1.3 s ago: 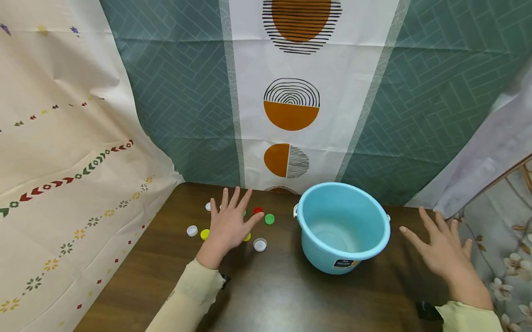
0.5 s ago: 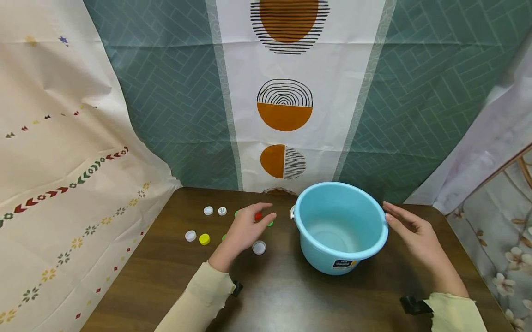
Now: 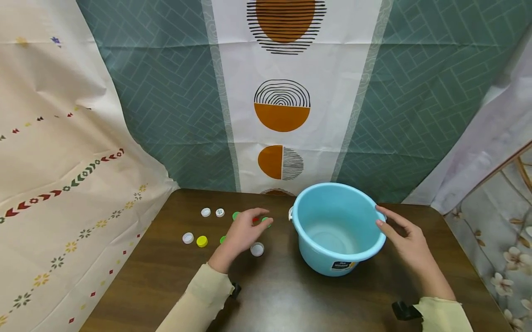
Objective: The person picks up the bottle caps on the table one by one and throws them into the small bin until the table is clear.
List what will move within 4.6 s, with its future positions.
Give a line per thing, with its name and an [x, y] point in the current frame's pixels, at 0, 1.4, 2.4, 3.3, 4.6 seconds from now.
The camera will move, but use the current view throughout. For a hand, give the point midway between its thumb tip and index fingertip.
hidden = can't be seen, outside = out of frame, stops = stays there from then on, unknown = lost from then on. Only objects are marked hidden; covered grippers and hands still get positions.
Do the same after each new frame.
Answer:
green bottle cap: [265, 220] [266, 222] [264, 220] [255, 197] [291, 182]
left hand: [269, 216] [264, 229] [262, 223] [255, 199] [291, 184]

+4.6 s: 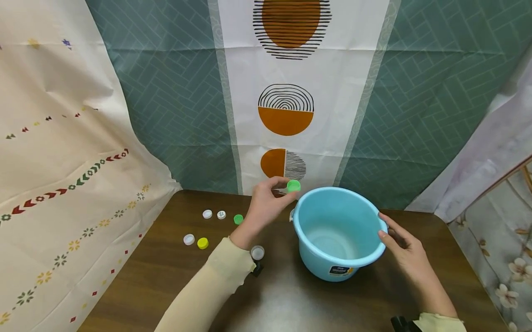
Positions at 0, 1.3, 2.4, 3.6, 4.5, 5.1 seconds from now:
green bottle cap: [293, 186] [335, 196] hidden hidden hidden hidden
left hand: [293, 188] [335, 198] [337, 197] [239, 189] [254, 214] [255, 220]

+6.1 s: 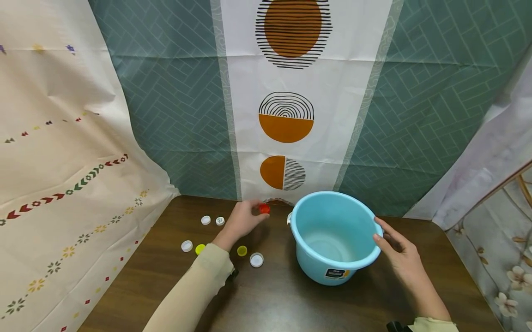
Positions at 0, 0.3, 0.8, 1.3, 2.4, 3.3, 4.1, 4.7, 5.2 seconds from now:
red bottle cap: [264, 209] [268, 202] [271, 195] [277, 193] [304, 192] [332, 202] [334, 207] [322, 249] [322, 249]
left hand: [265, 212] [268, 204] [272, 196] [277, 194] [304, 193] [333, 204] [336, 204] [326, 196] [293, 191]

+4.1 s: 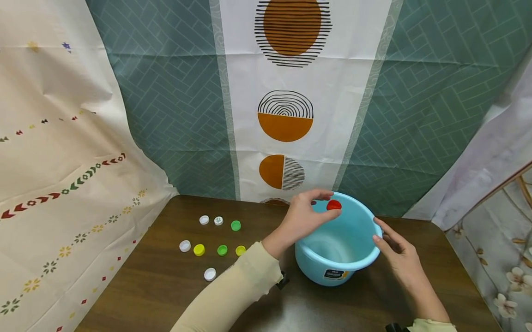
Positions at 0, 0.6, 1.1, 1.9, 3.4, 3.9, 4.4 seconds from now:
red bottle cap: [333, 207] [321, 249] stops
large white bottle cap: [255, 260] [255, 260] [255, 260] [255, 260] [258, 254] [262, 238] [264, 226]
left hand: [336, 203] [325, 195] [292, 191] [255, 233] [257, 258] [263, 242] [264, 227]

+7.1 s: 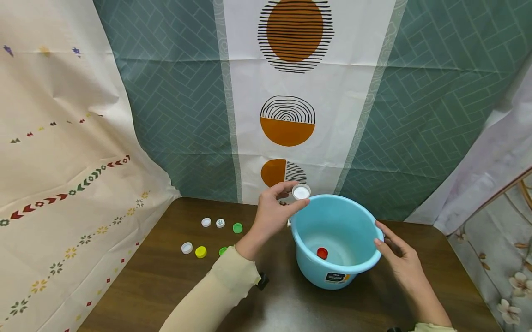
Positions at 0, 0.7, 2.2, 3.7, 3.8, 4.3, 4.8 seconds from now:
large white bottle cap: [301, 192] [331, 194] [337, 253] hidden hidden hidden hidden
left hand: [301, 192] [331, 194] [342, 200] [263, 195] [255, 198] [238, 212] [237, 225]

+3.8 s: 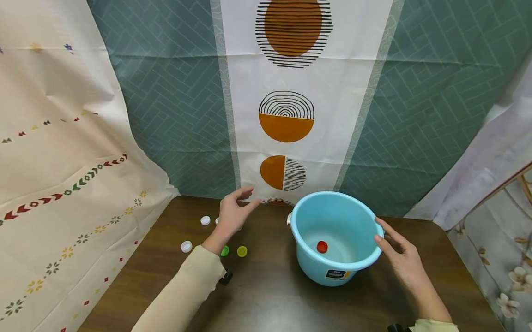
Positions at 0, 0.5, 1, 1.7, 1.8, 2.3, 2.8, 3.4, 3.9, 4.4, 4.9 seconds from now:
green bottle cap: [237, 226] [237, 226] [237, 226] [237, 224] [238, 224] [238, 226] [248, 216] [257, 202] [260, 197] [266, 193] [274, 190]
left hand: [255, 195] [237, 210] [236, 223] [235, 228] [235, 228] [236, 229] [248, 218] [258, 205] [261, 198] [267, 194] [273, 192]

